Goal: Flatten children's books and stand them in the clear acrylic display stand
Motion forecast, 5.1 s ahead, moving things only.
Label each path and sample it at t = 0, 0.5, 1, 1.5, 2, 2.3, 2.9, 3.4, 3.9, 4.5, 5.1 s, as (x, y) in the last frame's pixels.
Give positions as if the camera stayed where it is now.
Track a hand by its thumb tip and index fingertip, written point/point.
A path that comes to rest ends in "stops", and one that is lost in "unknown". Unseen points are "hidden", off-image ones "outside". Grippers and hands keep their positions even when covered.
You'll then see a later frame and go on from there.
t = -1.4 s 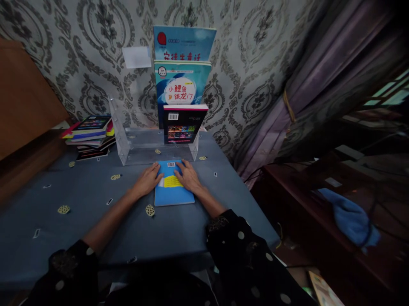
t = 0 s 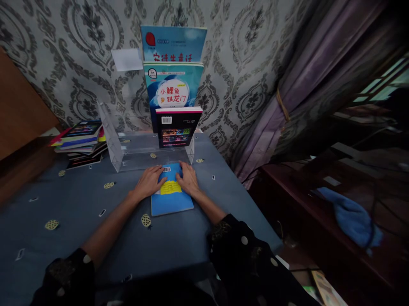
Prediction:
left hand: (166, 177)/(164, 169) (179, 175)/(180, 167) (178, 177)/(180, 168) (170, 183)/(171, 170) (174, 194)/(176, 176) (176, 201)/(180, 181) (185, 221)/(191, 196) (185, 216)/(195, 202) (184, 214)/(195, 205) (185, 214)/(195, 204) (186, 211)/(193, 201)

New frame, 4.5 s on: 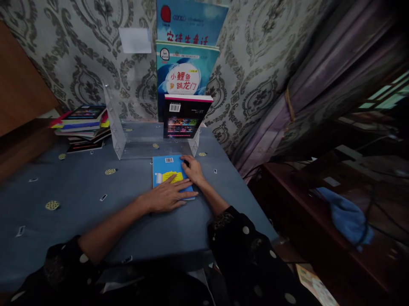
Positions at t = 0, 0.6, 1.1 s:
left hand: (186, 204)/(197, 195) (188, 201)/(195, 192) (166, 172)/(168, 164)

